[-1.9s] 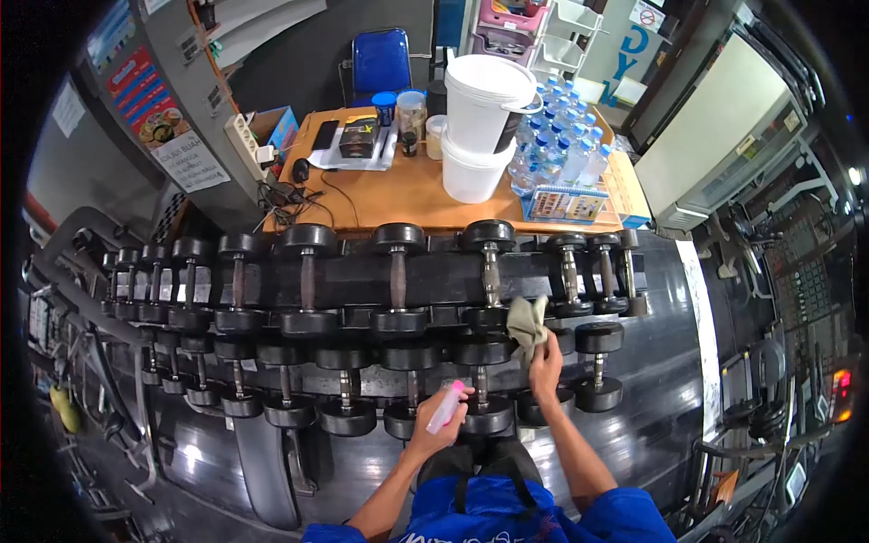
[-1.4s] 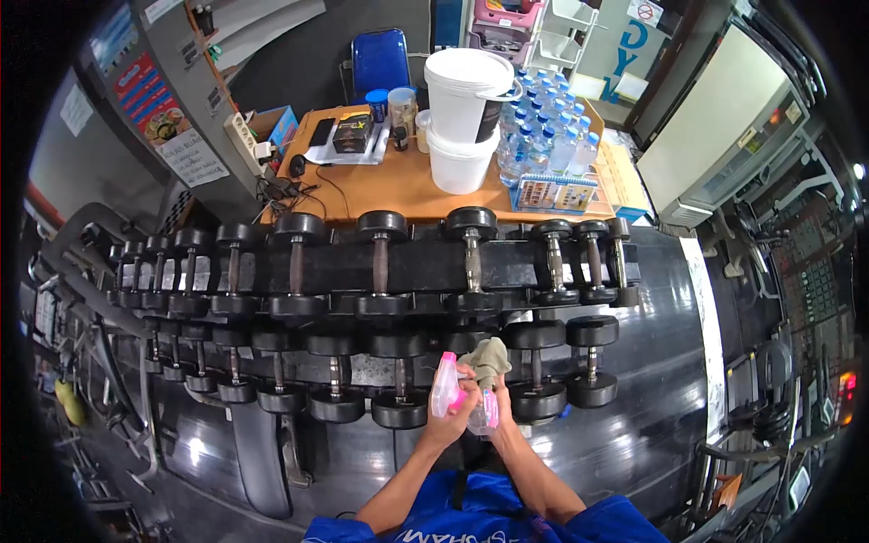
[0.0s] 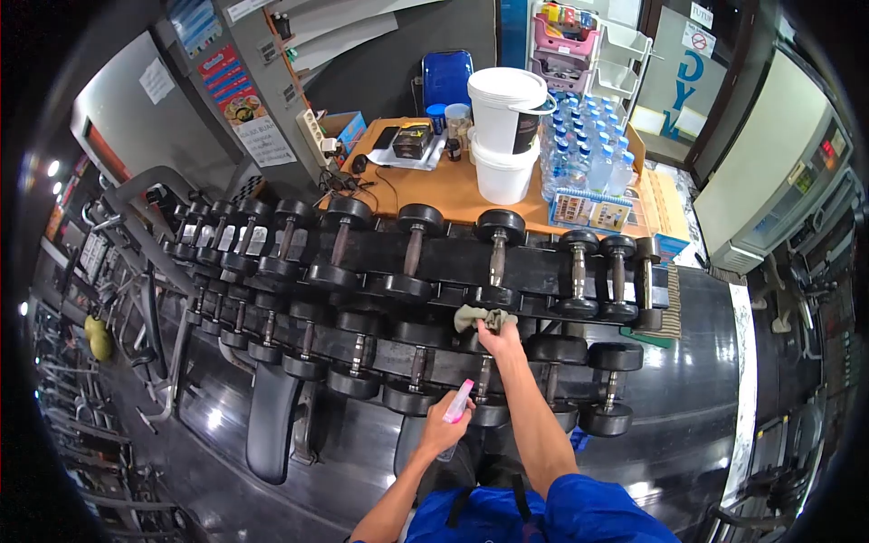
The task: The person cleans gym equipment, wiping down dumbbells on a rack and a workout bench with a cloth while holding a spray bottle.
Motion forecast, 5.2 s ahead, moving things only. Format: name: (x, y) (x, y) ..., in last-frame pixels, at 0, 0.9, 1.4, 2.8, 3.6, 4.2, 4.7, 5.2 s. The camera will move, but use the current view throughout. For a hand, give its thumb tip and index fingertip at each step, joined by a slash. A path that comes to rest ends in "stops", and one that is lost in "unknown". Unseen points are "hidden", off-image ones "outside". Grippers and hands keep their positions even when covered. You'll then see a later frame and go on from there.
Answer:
clear spray bottle with pink nozzle: (456, 407) (444, 390) (449, 384) (459, 394) (461, 398) (454, 396) stops
olive-beige cloth: (479, 319) (491, 316) (541, 385) (464, 328) (520, 337) hidden hidden hidden
left hand: (468, 407)/(471, 403) (455, 395)/(456, 390) (462, 382)/(461, 379) (468, 396)/(468, 391) (472, 402)/(472, 397) (465, 402)/(465, 396) (461, 393)/(462, 388) (459, 397)/(460, 391)
right hand: (501, 312)/(496, 303) (513, 324)/(509, 313) (557, 389)/(548, 377) (452, 352)/(454, 347) (515, 344)/(519, 348) (508, 332)/(517, 328) (522, 336)/(528, 337) (486, 317)/(485, 313)

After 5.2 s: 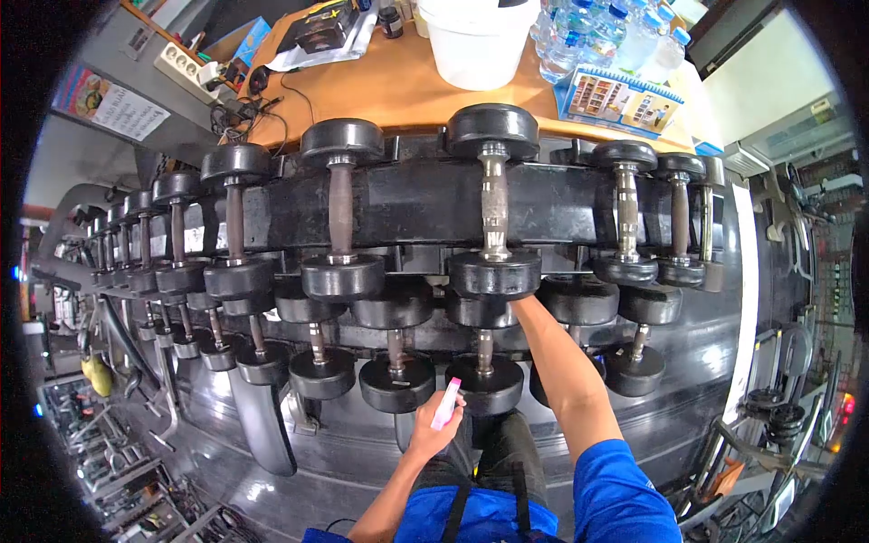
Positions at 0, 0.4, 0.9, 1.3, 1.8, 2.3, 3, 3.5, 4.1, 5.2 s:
clear spray bottle with pink nozzle: (445, 406) (461, 413) (468, 432) (457, 457) (440, 460) (452, 440) (465, 426) (451, 442) (442, 440) (451, 445)
olive-beige cloth: hidden (464, 302) (516, 353) (497, 328) (435, 329) (535, 343) (541, 380) (484, 359) (462, 358) (465, 362)
left hand: (460, 410)/(459, 402) (474, 417)/(473, 410) (486, 432)/(481, 428) (474, 453)/(470, 451) (458, 457)/(456, 453) (465, 441)/(464, 437) (473, 428)/(470, 424) (462, 443)/(460, 441) (453, 442)/(452, 439) (460, 443)/(460, 440)
right hand: (478, 269)/(474, 261) (500, 294)/(489, 288) (527, 341)/(517, 339) (517, 314)/(509, 307) (457, 322)/(444, 316) (551, 353)/(541, 344) (557, 385)/(554, 370) (486, 383)/(470, 370) (449, 374)/(447, 367) (446, 366)/(448, 365)

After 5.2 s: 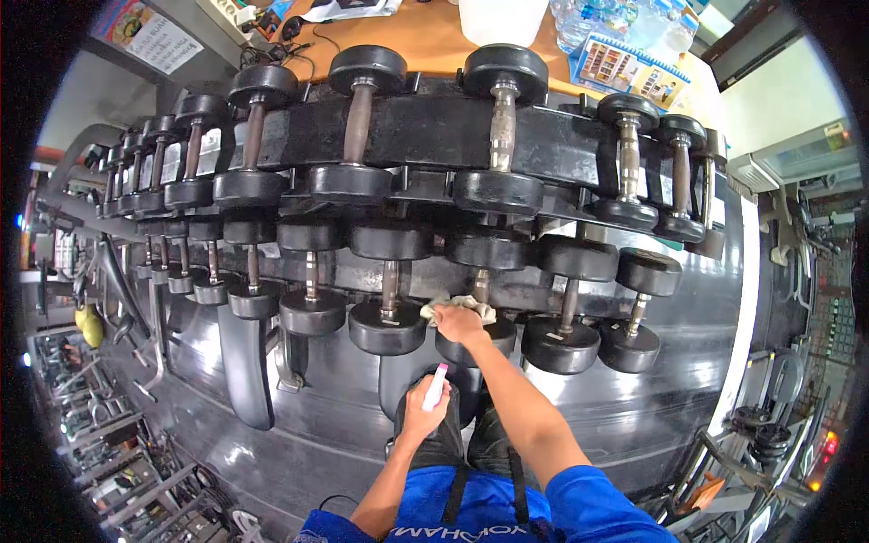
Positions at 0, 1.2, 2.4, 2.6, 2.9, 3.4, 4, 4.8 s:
clear spray bottle with pink nozzle: (434, 390) (431, 421) (409, 408) (401, 418) (402, 425) (395, 429) (392, 438) (390, 463)
olive-beige cloth: (459, 308) (468, 315) (460, 337) (465, 343) (522, 335) (437, 322) (469, 383) (436, 352)
left hand: (444, 389)/(445, 386) (444, 421)/(443, 417) (422, 408)/(419, 405) (413, 416)/(411, 414) (413, 424)/(410, 422) (408, 426)/(405, 425) (404, 437)/(402, 434) (404, 463)/(402, 460)
right hand: (439, 310)/(441, 310) (468, 318)/(467, 311) (449, 371)/(438, 358) (465, 372)/(453, 358) (514, 356)/(523, 343) (425, 356)/(426, 347) (487, 384)/(484, 374) (460, 349)/(454, 338)

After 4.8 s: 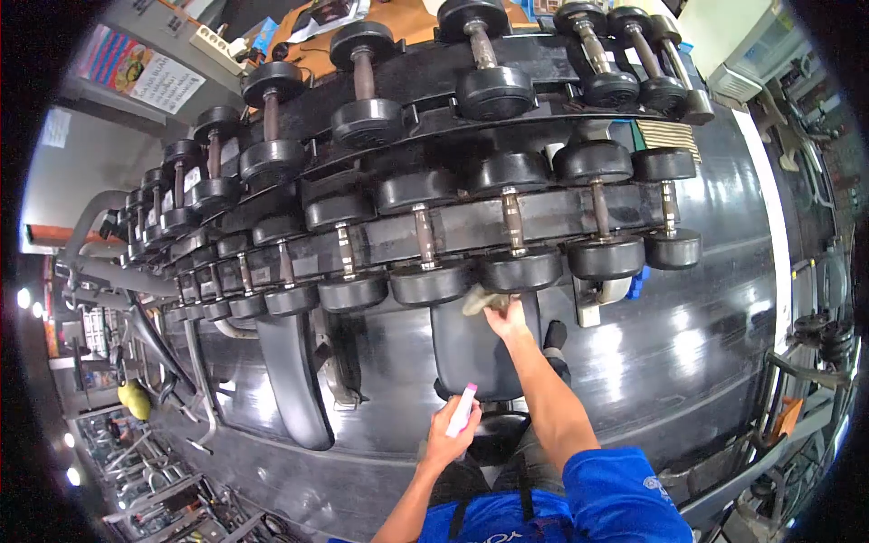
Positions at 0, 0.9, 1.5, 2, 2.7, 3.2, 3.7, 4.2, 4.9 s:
clear spray bottle with pink nozzle: (460, 413) (531, 425) (661, 354) (674, 345) (686, 459) (730, 433) (744, 289) (615, 34) (574, 6)
olive-beige cloth: (486, 300) (649, 317) (729, 242) (717, 221) (775, 322) (773, 257) (773, 191) (705, 52) (661, 16)
left hand: (476, 409)/(474, 405) (560, 423)/(556, 417) (682, 340)/(679, 333) (697, 328)/(693, 324) (710, 436)/(709, 426) (752, 411)/(744, 385) (758, 270)/(755, 256) (636, 35)/(629, 29) (586, 4)/(584, 2)
right hand: (509, 291)/(500, 282) (691, 316)/(659, 299) (757, 240)/(737, 222) (747, 214)/(720, 200) (810, 295)/(782, 275) (788, 263)/(774, 228) (790, 190)/(772, 161) (723, 53)/(707, 41) (672, 12)/(663, 9)

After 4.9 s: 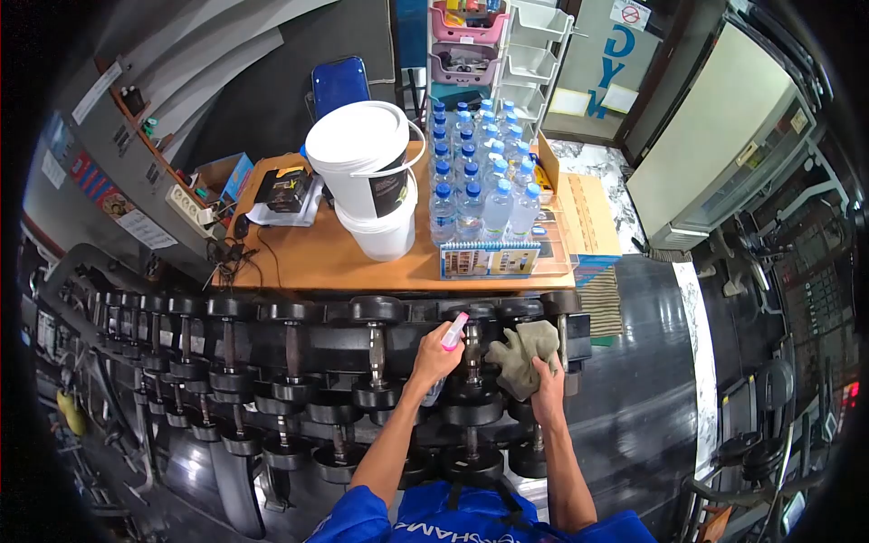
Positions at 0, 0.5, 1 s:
clear spray bottle with pink nozzle: (448, 342) (440, 378) (453, 393)
olive-beige cloth: (524, 357) (462, 297) (487, 304)
left hand: (460, 339)/(460, 335) (457, 376)/(456, 367) (468, 390)/(466, 379)
right hand: (535, 357)/(537, 338) (472, 333)/(462, 309) (503, 310)/(502, 290)

